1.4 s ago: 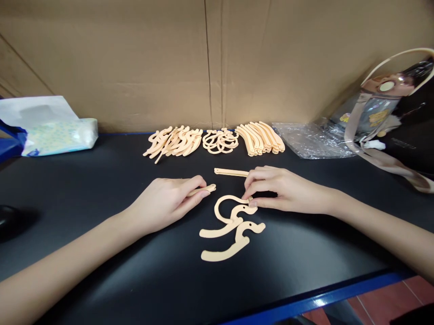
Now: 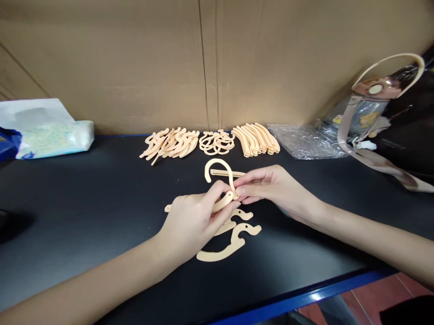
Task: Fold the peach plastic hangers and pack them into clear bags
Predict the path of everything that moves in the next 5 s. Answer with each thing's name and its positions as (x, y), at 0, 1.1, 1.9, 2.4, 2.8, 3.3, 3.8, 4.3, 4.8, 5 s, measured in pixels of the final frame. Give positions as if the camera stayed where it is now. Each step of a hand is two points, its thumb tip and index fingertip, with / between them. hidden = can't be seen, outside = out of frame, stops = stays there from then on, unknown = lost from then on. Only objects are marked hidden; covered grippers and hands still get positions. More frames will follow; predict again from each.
peach plastic hanger hook: (221, 162) (232, 158) (230, 163) (233, 165) (234, 159) (232, 164) (231, 166) (231, 167) (232, 171) (228, 166)
peach grooved hanger arm: (202, 208) (198, 201) (195, 195) (196, 194) (196, 195) (197, 193) (199, 194) (199, 193) (196, 202) (192, 202)
left hand: (233, 202)/(229, 201) (223, 195)/(219, 200) (221, 196)/(206, 208) (225, 196)/(212, 207) (225, 197)/(211, 209) (225, 194)/(213, 204) (229, 199)/(215, 205) (231, 201)/(216, 205) (223, 196)/(222, 200) (223, 193)/(223, 198)
right hand: (234, 192)/(232, 185) (232, 197)/(234, 177) (232, 194)/(229, 187) (229, 203)/(229, 196) (231, 198)/(225, 187) (230, 201)/(226, 192) (230, 198)/(227, 189) (230, 200)/(229, 200) (233, 196)/(230, 199) (235, 199)/(229, 201)

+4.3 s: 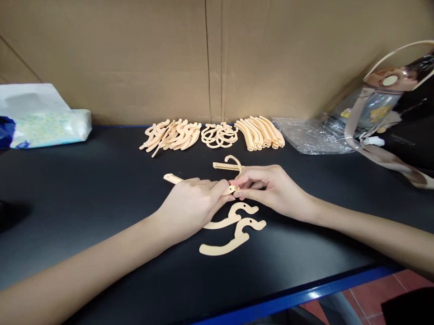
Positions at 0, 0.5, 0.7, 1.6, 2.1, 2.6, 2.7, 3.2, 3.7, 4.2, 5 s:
peach plastic hanger hook: (235, 159) (236, 164) (232, 158) (211, 149) (206, 149) (218, 148) (221, 150) (226, 155) (219, 150) (222, 145) (243, 151)
peach grooved hanger arm: (201, 186) (198, 195) (194, 195) (182, 202) (180, 206) (189, 205) (189, 206) (192, 209) (193, 210) (206, 199) (228, 190)
peach grooved hanger arm: (235, 167) (235, 167) (235, 167) (247, 166) (275, 173) (253, 185) (252, 184) (248, 189) (249, 188) (255, 182) (272, 175)
left hand: (235, 194)/(218, 199) (226, 189)/(225, 194) (226, 186)/(226, 191) (211, 176)/(212, 174) (212, 175)/(213, 175) (221, 178)/(227, 178) (222, 178)/(228, 179) (226, 186)/(231, 184) (224, 188)/(226, 187) (224, 183)/(227, 175) (226, 198)/(231, 191)
right hand: (234, 194)/(232, 193) (237, 189)/(234, 192) (239, 193)/(232, 194) (254, 165)/(249, 167) (255, 162)/(257, 163) (240, 193)/(243, 190) (240, 193)/(241, 190) (239, 193)/(237, 192) (239, 193)/(237, 191) (243, 184)/(254, 187) (257, 176)/(263, 174)

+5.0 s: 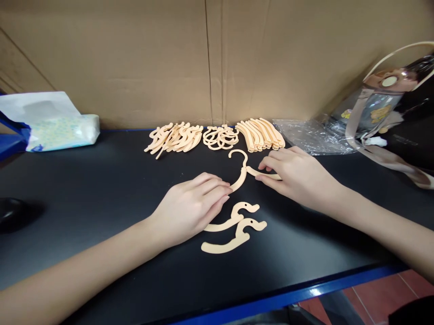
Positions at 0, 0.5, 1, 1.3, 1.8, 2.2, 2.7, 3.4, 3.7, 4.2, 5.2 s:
peach plastic hanger hook: (242, 153) (242, 153) (242, 153) (242, 152) (241, 151) (253, 148) (254, 147) (251, 150) (248, 155) (249, 153) hidden
peach grooved hanger arm: (229, 190) (229, 190) (229, 190) (226, 193) (223, 192) (226, 192) (227, 194) (226, 193) (225, 195) (225, 193) (219, 199)
peach grooved hanger arm: (271, 176) (272, 177) (272, 177) (278, 178) (275, 176) (281, 181) (282, 179) (282, 177) (280, 177) (279, 178) (268, 179)
peach notched hanger end piece: (232, 219) (227, 206) (219, 218) (195, 190) (184, 194) (187, 200) (189, 201) (181, 188) (177, 182) (171, 171) (208, 193)
left hand: (227, 197)/(232, 192) (238, 216)/(236, 199) (245, 219)/(231, 209) (212, 186)/(201, 199) (208, 203)/(180, 202) (206, 202)/(183, 207) (205, 203)/(185, 206) (206, 200)/(192, 204) (205, 203)/(202, 192) (193, 194)/(200, 195) (205, 206)/(214, 198)
right hand: (257, 176)/(263, 175) (251, 202)/(251, 206) (236, 200)/(242, 214) (236, 194)/(231, 192) (224, 196)/(225, 195) (225, 199)/(226, 198) (225, 200)/(228, 198) (226, 199)/(229, 197) (225, 201)/(227, 198) (225, 200)/(226, 196) (219, 211)/(224, 169)

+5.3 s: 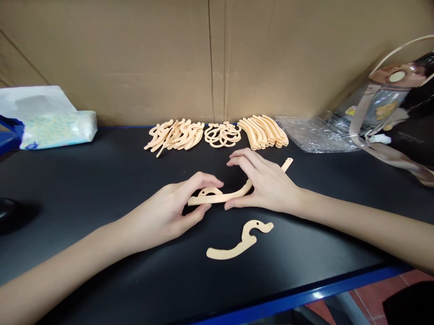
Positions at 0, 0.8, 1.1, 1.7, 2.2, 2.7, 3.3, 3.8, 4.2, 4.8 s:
peach plastic hanger hook: hidden (225, 169) (217, 173) (214, 177) (199, 182) (201, 180) (204, 178) stops
peach grooved hanger arm: (222, 198) (209, 193) (203, 194) (191, 191) (181, 177) (203, 165) (185, 172) stops
peach grooved hanger arm: (275, 177) (244, 183) (244, 186) (234, 208) (204, 211) (213, 207) stops
peach notched hanger end piece: (209, 191) (202, 183) (201, 184) (195, 176) (190, 173) (192, 172) (193, 171) (195, 170) (195, 169) (193, 167)
peach notched hanger end piece: (243, 243) (243, 243) (243, 243) (243, 243) (247, 237) (271, 214) (268, 204) (268, 209) stops
left hand: (207, 205)/(221, 190) (184, 179)/(203, 185) (190, 180)/(205, 175) (201, 180)/(195, 164) (189, 175)/(195, 165) (225, 197)/(224, 186) (237, 205)/(240, 196) (238, 211)/(245, 205) stops
right hand: (223, 210)/(228, 168) (226, 204)/(233, 184) (230, 204)/(225, 195) (230, 218)/(228, 207) (254, 239)/(253, 237) (267, 206)/(268, 201) (263, 202)/(260, 207) (264, 211)/(266, 216) (253, 224)/(258, 215) (257, 222)/(263, 221)

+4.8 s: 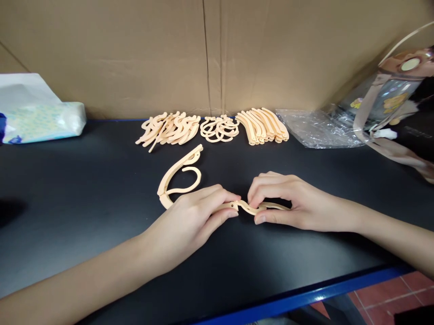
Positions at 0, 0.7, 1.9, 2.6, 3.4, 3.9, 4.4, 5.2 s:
peach plastic hanger hook: (199, 174) (196, 171) (198, 171) (199, 172) (191, 177) (208, 175) (202, 179) (247, 192)
peach grooved hanger arm: (174, 168) (169, 165) (166, 165) (166, 168) (157, 173) (168, 174) (178, 176) (227, 217)
peach grooved hanger arm: (205, 209) (205, 208) (206, 209) (207, 212) (205, 220) (232, 218) (224, 226) (257, 197)
peach notched hanger end piece: (184, 163) (177, 160) (172, 160) (172, 163) (164, 169) (175, 164) (182, 164) (227, 203)
peach notched hanger end piece: (262, 207) (262, 202) (261, 207) (260, 214) (258, 220) (261, 184) (235, 216) (250, 191)
left hand: (233, 208)/(241, 207) (231, 208)/(242, 200) (232, 209)/(240, 201) (237, 210)/(239, 212) (244, 211)/(241, 217) (214, 189)/(215, 165) (204, 182)/(215, 166) (220, 207)/(246, 191)
right hand: (252, 223)/(258, 221) (254, 213)/(254, 215) (255, 211)/(254, 213) (253, 217)/(257, 219) (259, 211)/(256, 219) (271, 183)/(266, 195) (259, 226)/(250, 218) (260, 184)/(252, 176)

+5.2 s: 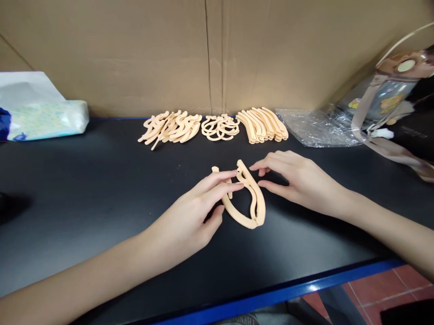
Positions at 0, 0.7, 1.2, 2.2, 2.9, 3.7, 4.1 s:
peach plastic hanger hook: (248, 185) (223, 185) (157, 167) (150, 157) (150, 157) (150, 157) hidden
peach grooved hanger arm: (229, 208) (225, 212) (164, 186) (145, 176) stops
peach grooved hanger arm: (257, 190) (232, 179) (164, 158) (152, 150) stops
peach notched hanger end piece: (230, 194) (213, 201) (150, 180) (136, 170) (136, 170) (136, 170) hidden
peach notched hanger end piece: (250, 187) (222, 184) (153, 164) hidden hidden (140, 157) hidden
peach notched hanger end piece: hidden hidden hidden hidden (175, 100) (241, 198) (240, 200)
left hand: (221, 202)/(246, 187) (228, 217)/(236, 176) (166, 184)/(174, 167) (166, 142)/(162, 143) (159, 117)/(161, 116) (221, 232)/(235, 224) (176, 141)/(178, 137)
right hand: (260, 181)/(252, 173) (259, 211)/(239, 185) (257, 207)/(240, 190) (257, 205)/(242, 195) (257, 203)/(239, 187) (255, 193)/(242, 187) (257, 196)/(243, 188)

